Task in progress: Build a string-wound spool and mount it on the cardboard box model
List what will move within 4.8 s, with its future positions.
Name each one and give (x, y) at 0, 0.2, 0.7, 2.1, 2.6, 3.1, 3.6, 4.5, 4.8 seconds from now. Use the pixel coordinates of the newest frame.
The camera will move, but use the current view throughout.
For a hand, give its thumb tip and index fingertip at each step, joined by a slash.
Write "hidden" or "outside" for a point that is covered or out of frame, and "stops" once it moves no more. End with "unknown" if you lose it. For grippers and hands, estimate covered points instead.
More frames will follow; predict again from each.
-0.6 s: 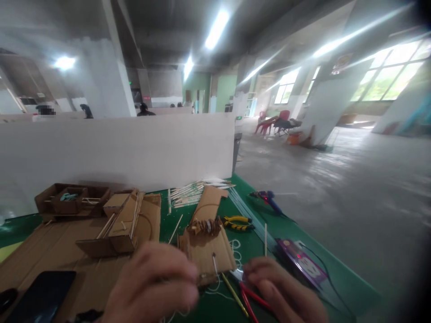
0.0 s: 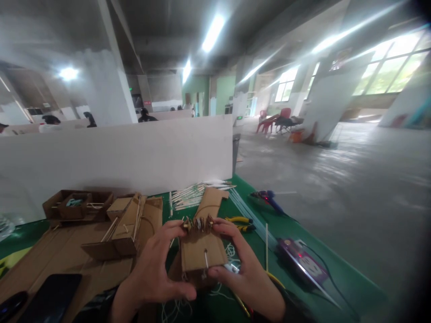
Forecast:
left hand: (193, 304)/(184, 231) (190, 292)/(183, 233) (180, 290)/(172, 238) (174, 291)/(170, 240) (176, 293)/(171, 241) (178, 288)/(166, 231) (178, 285)/(171, 231) (175, 234)/(181, 223) (172, 232)/(178, 225)
right hand: (209, 268)/(213, 230) (205, 268)/(210, 230) (193, 272)/(202, 234) (205, 240)/(201, 236) (200, 226)/(196, 227) (202, 226)/(197, 228) (203, 228)/(200, 229) stops

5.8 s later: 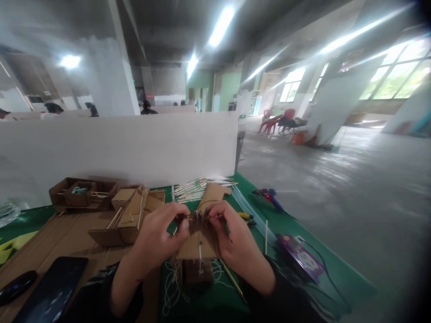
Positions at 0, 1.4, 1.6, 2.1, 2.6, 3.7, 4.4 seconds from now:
left hand: (182, 219)/(188, 217) (195, 231)/(196, 207) (195, 226)/(198, 211) (192, 225)/(194, 211) (201, 227)/(202, 212) (183, 224)/(186, 215) (184, 225)/(187, 216)
right hand: (214, 216)/(212, 221) (207, 223)/(206, 207) (206, 222)/(205, 208) (207, 222)/(209, 211) (210, 221)/(207, 216) (211, 218)/(208, 221) (212, 218)/(210, 221)

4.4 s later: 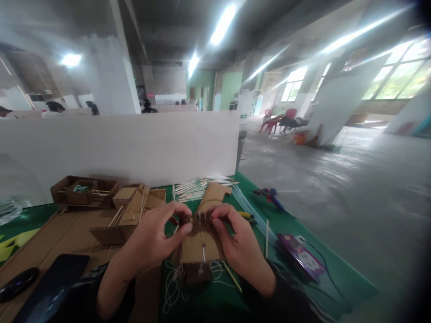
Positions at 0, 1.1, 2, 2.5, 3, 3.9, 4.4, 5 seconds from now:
cardboard box model with spool: (199, 248) (213, 262) (213, 273) (214, 273) (211, 276) stops
left hand: (186, 223)/(190, 215) (200, 224)/(204, 217) (205, 241)/(206, 240) (205, 242)/(204, 242) (205, 256)/(200, 243) (206, 262)/(206, 227) (207, 266)/(206, 229) (204, 261)/(206, 225)
right hand: (214, 217)/(212, 220) (215, 219)/(215, 221) (215, 242)/(212, 244) (214, 241)/(213, 244) (214, 258)/(210, 221) (213, 264)/(210, 228) (214, 269)/(214, 234) (216, 258)/(209, 226)

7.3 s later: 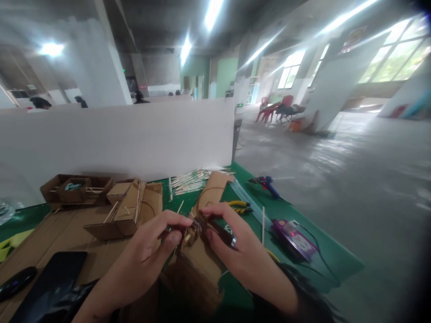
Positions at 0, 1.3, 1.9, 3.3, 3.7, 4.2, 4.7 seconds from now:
cardboard box model with spool: (198, 265) (184, 289) (176, 299) (171, 295) (169, 297) (170, 298) (164, 307)
left hand: (181, 232)/(189, 227) (175, 289)/(179, 273) (148, 275)/(147, 280) (145, 274)/(151, 261) (145, 270)/(146, 264) (148, 272)/(148, 265) (148, 272)/(151, 268)
right hand: (209, 229)/(202, 215) (193, 250)/(186, 233) (187, 248)/(183, 245) (182, 244)/(179, 253) (185, 242)/(183, 254) (188, 245)/(183, 249) (167, 270)/(147, 263)

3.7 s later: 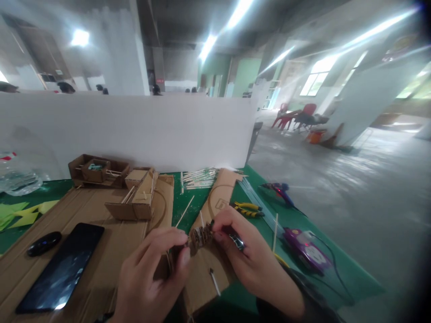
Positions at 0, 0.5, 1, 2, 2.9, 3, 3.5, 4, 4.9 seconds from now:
cardboard box model with spool: (206, 273) (208, 274) (205, 280) (208, 281) (211, 275) (212, 274) (224, 274) (225, 272) (235, 284)
left hand: (180, 247)/(184, 241) (183, 249)/(187, 242) (183, 249)/(189, 245) (188, 250)/(195, 248) (192, 249)/(200, 234) (197, 249)/(204, 232) (214, 253)/(221, 225) (208, 246)/(219, 224) (229, 303)/(216, 232)
right hand: (220, 228)/(217, 238) (222, 231)/(218, 234) (204, 249)/(190, 239) (212, 251)/(202, 240) (216, 243)/(204, 230) (219, 239)/(205, 226) (226, 228)/(215, 216) (224, 229)/(218, 221) (262, 257)/(262, 252)

